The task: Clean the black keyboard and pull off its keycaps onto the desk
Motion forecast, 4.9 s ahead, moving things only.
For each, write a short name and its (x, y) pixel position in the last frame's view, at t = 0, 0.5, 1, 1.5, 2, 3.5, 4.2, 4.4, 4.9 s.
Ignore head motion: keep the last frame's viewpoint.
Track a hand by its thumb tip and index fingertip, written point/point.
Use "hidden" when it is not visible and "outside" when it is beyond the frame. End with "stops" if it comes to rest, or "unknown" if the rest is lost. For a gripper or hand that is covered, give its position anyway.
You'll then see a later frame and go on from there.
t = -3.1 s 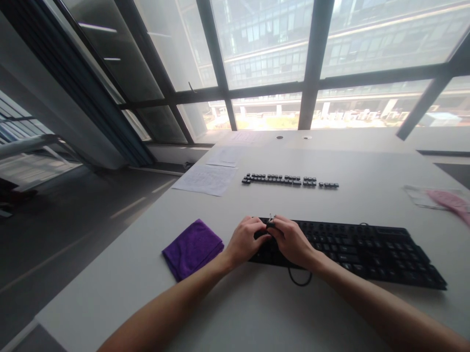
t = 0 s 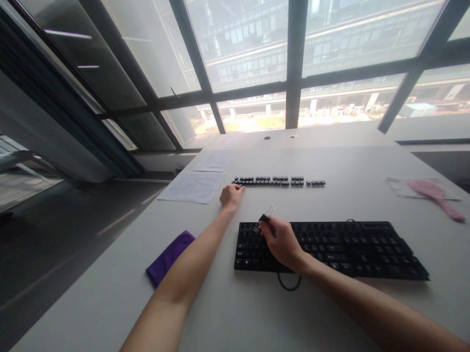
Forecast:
black binder clip: (265, 219) (268, 215) (264, 225) (261, 229) (265, 229) (262, 230) (266, 225) (268, 222) (271, 216)
black keycap: hidden hidden hidden hidden hidden hidden (254, 234) (255, 232) (245, 210)
left hand: (244, 188)/(241, 191) (250, 209)/(247, 213) (255, 227)/(257, 232) (261, 242)/(262, 240) (267, 240)/(264, 238) (268, 241)/(263, 240) (263, 236)/(264, 232) (261, 234)/(265, 229) (248, 212)/(249, 207)
right hand: (262, 223)/(262, 231) (266, 218)/(265, 228) (265, 229)/(266, 238) (264, 234)/(267, 244) (265, 233)/(265, 242) (265, 234)/(266, 244) (265, 229)/(263, 234) (267, 226)/(265, 233) (268, 221)/(268, 228)

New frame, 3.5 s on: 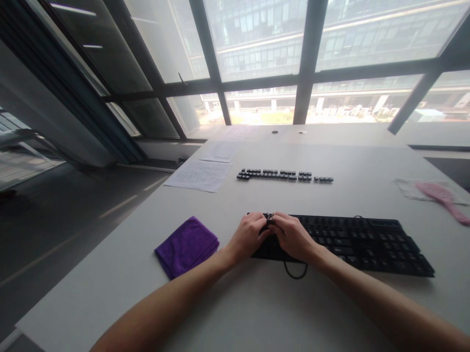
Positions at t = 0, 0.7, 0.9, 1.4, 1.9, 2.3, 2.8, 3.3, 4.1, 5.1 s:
black binder clip: (269, 220) (274, 216) (276, 213) (280, 207) (278, 207) (277, 209) (276, 209) (276, 209) (285, 201) (282, 219)
black keycap: hidden (266, 221) (267, 219) (255, 198) (250, 178) stops
left hand: (274, 231)/(269, 230) (270, 226)/(272, 222) (268, 223)/(272, 219) (256, 202)/(257, 197) (252, 181)/(251, 181) (254, 183)/(253, 186) (252, 180)/(251, 183) (252, 180)/(251, 183) (268, 214)/(266, 219) (277, 232)/(276, 231)
right hand: (273, 224)/(273, 234) (273, 219)/(270, 224) (275, 216)/(273, 223) (277, 211)/(275, 218) (276, 212)/(274, 221) (274, 214)/(274, 222) (274, 214)/(275, 223) (274, 214)/(274, 223) (284, 206)/(284, 217) (281, 224)/(282, 232)

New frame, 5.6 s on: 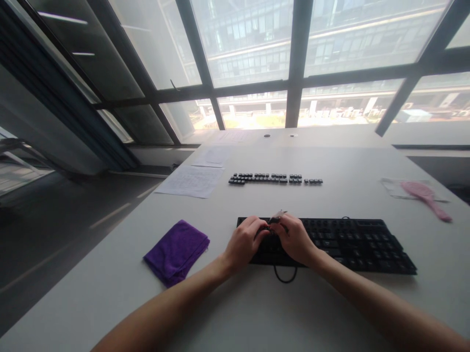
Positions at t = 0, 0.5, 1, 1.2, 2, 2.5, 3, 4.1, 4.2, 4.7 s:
black binder clip: (275, 220) (274, 217) (278, 213) (281, 210) (278, 212) (277, 212) stops
black keycap: hidden (268, 227) (274, 195) (274, 195) (269, 182) (258, 190) (251, 190) (248, 186) stops
left hand: (267, 231)/(268, 231) (265, 233)/(269, 226) (252, 209)/(254, 210) (251, 202)/(253, 198) (260, 184)/(261, 187) (254, 191)/(254, 187) (249, 192)/(250, 190) (246, 189)/(243, 191) stops
right hand: (274, 223)/(275, 232) (273, 222)/(271, 228) (276, 216)/(274, 223) (277, 215)/(274, 219) (275, 217)/(273, 223) (275, 217)/(273, 224) (275, 218)/(274, 225) (273, 220)/(274, 227) stops

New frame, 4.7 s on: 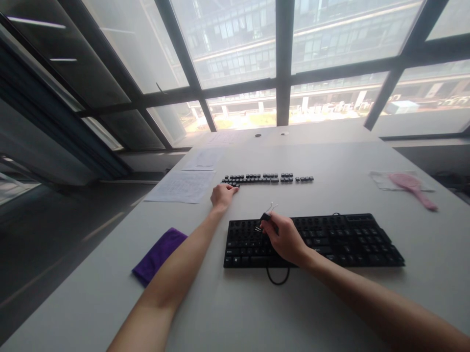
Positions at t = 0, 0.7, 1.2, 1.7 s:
left hand: (238, 189)/(234, 191) (238, 187)/(234, 191) (242, 192)/(238, 196) (257, 230)/(262, 231)

